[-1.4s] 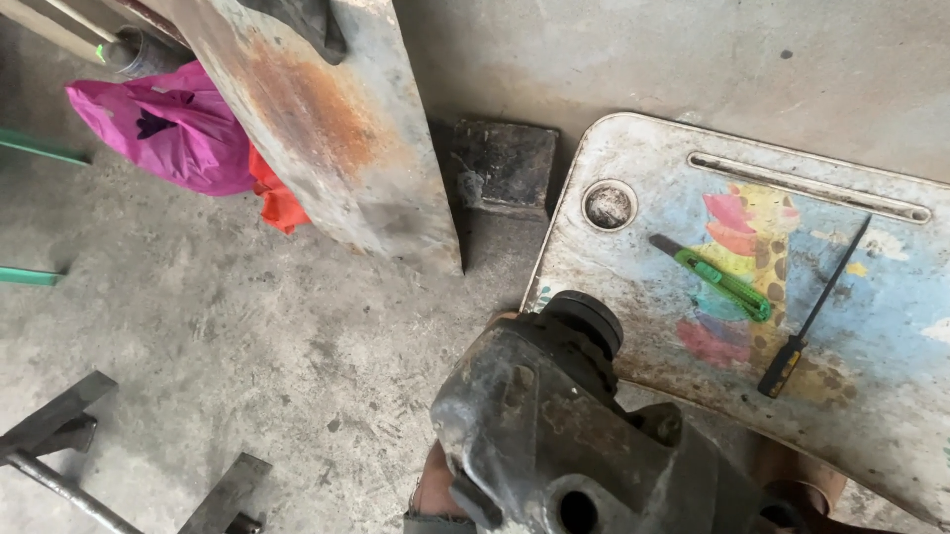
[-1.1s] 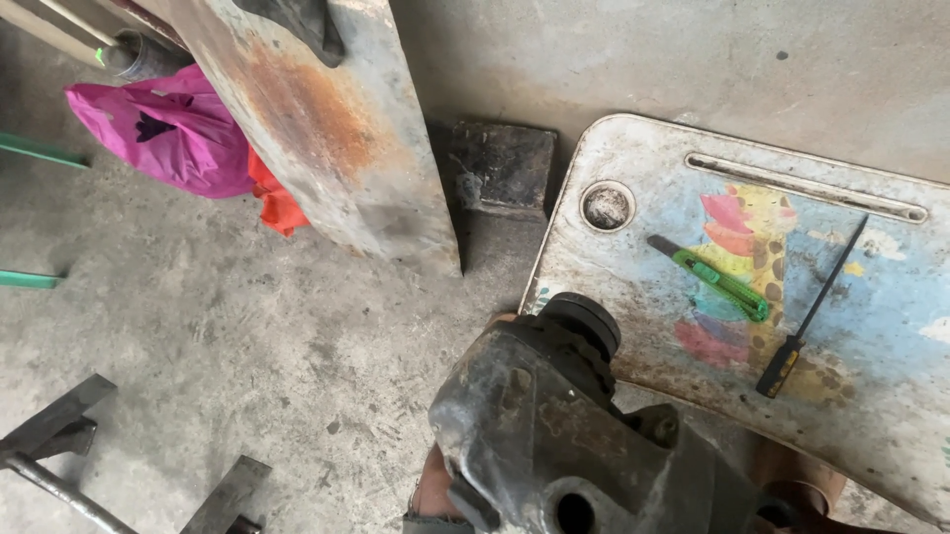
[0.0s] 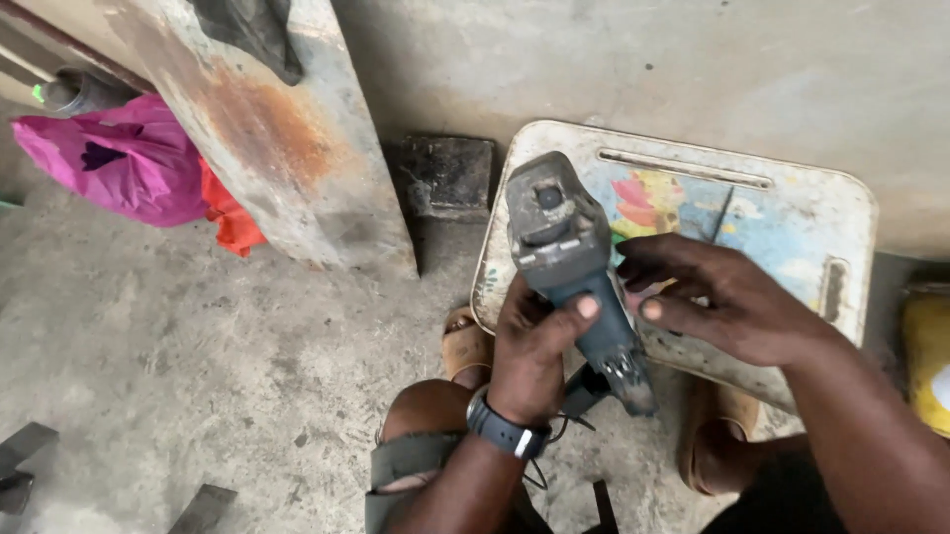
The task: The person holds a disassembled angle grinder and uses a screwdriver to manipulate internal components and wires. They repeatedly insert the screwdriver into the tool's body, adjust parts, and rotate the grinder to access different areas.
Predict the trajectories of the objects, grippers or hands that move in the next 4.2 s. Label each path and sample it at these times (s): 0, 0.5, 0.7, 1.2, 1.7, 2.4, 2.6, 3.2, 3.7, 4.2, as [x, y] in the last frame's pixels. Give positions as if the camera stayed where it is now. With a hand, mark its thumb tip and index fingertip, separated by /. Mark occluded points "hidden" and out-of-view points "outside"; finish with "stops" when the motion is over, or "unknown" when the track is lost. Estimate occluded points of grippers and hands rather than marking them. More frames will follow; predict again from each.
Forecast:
blue-grey angle grinder: [576, 279] [648, 322] [688, 354] [659, 391] [571, 383] [517, 405] [516, 411] [532, 419] [501, 434] [463, 433]
long black-handled screwdriver: [718, 227] [718, 227] [718, 227] [718, 227] [718, 227] [718, 227] [718, 227] [718, 227] [718, 227] [703, 258]
left hand: [591, 304]/[575, 259] [668, 370]/[621, 310] [673, 415]/[636, 340] [650, 449]/[662, 389] [542, 316]/[552, 319] [530, 386]/[505, 362] [533, 390]/[506, 363] [542, 383]/[517, 357] [518, 417]/[506, 392] [476, 418]/[465, 390]
right hand: [645, 314]/[616, 255] [783, 302]/[733, 218] [808, 353]/[728, 283] [768, 430]/[715, 378] [635, 476]/[658, 418] [560, 482]/[560, 413] [562, 490]/[560, 416] [571, 506]/[572, 450] [552, 511]/[554, 423] [684, 293]/[711, 292]

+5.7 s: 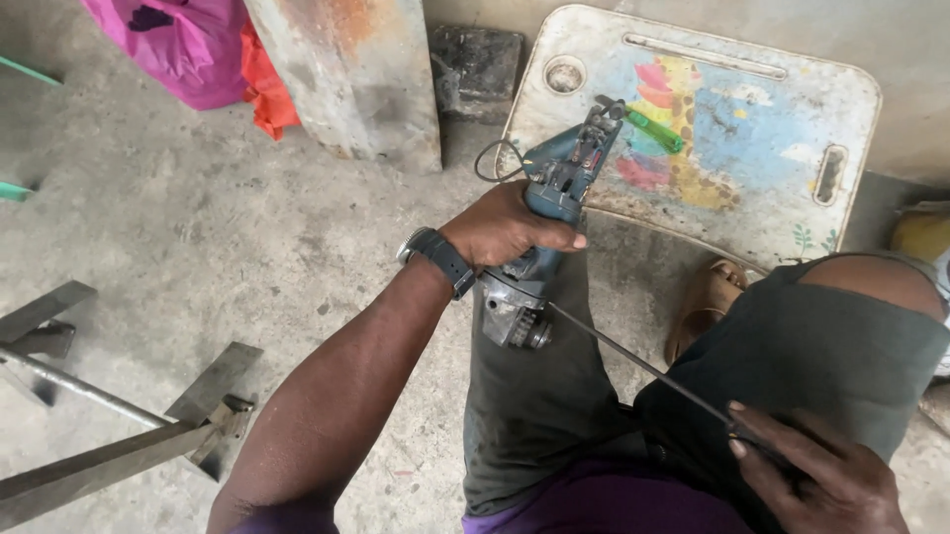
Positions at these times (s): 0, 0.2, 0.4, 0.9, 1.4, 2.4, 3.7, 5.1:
blue-grey angle grinder: [549, 220] [541, 217] [541, 217] [542, 216] [537, 213] [529, 213] [518, 216] [500, 244]
long black-handled screwdriver: [683, 390] [676, 383] [672, 382] [697, 373] [695, 364] [696, 348] [686, 337] [703, 354]
left hand: [581, 242]/[571, 228] [575, 238]/[564, 227] [574, 238]/[564, 226] [578, 240]/[568, 224] [570, 232]/[563, 208] [558, 228]/[560, 208] [550, 227]/[556, 206] [488, 247]/[532, 232]
right hand: [742, 448]/[736, 408] [733, 439]/[728, 402] [731, 435]/[726, 400] [782, 441]/[762, 400] [784, 424]/[751, 383] [782, 396]/[749, 360] [753, 367]/[735, 338] [808, 396]/[767, 348]

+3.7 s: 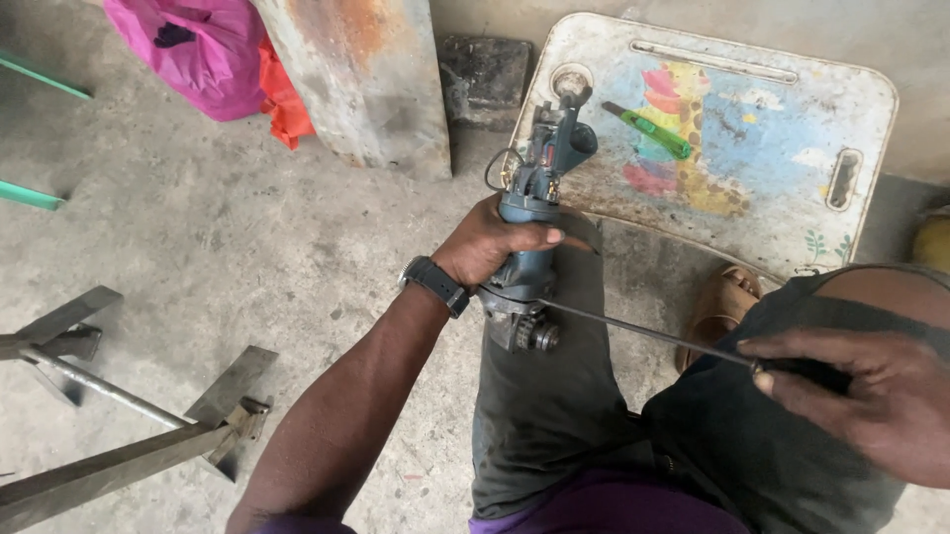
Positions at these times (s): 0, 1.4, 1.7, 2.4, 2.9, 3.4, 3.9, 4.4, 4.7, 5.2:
blue-grey angle grinder: [528, 225] [510, 252] [518, 246] [527, 248] [529, 236] [579, 99] [598, 101] [600, 82] [579, 58] [577, 70]
long black-handled screwdriver: [698, 347] [715, 365] [720, 369] [726, 351] [757, 323] [727, 124] [637, 99] [660, 185] [745, 136] [757, 274]
left hand: [560, 237]/[567, 215] [499, 256]/[543, 241] [519, 248]/[550, 241] [534, 252]/[569, 240] [540, 236]/[561, 214] [589, 57]/[576, 62] [604, 85]/[582, 92] [622, 54]/[602, 57] [617, 43]/[578, 42] [619, 71]/[583, 55]
right hand: [766, 380]/[748, 349] [824, 411]/[780, 361] [806, 420]/[774, 366] [815, 397]/[775, 351] [850, 339]/[819, 303] [745, 175]/[737, 149] [694, 125]/[658, 141] [723, 117]/[648, 149] [736, 194]/[750, 168] [795, 329]/[796, 284]

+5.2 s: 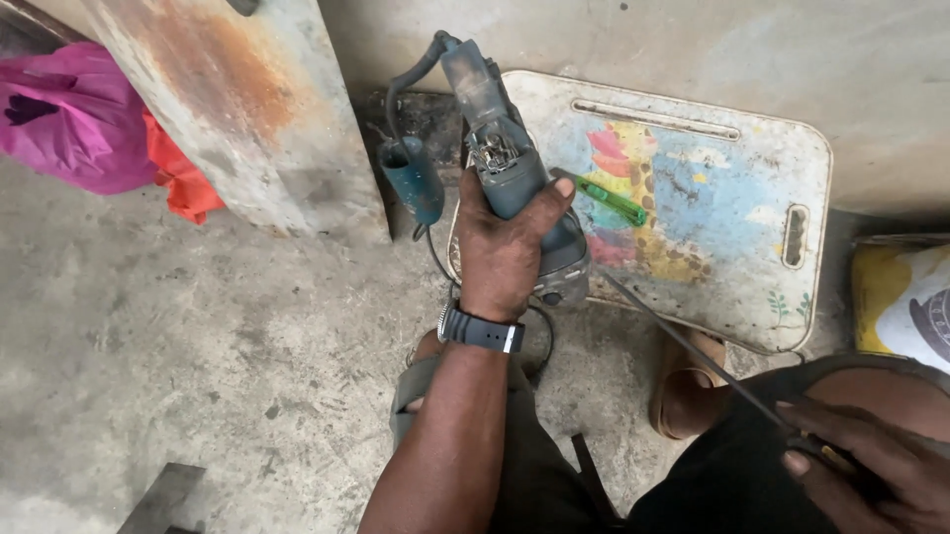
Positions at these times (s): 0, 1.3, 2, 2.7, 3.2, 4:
blue-grey angle grinder: [517, 181] [568, 284] [533, 293] [546, 319] [551, 318] [538, 331]
long black-handled screwdriver: [738, 386] [795, 416] [775, 462] [813, 455] [823, 447] [843, 350]
left hand: [565, 186]/[520, 159] [633, 314]/[557, 262] [596, 304]/[543, 269] [600, 330]/[565, 286] [590, 323]/[564, 283] [571, 330]/[540, 287]
right hand: [788, 455]/[782, 403] [889, 480]/[868, 424] outside/[840, 499] [896, 522]/[915, 506] [893, 460]/[846, 435] [931, 373]/[883, 355]

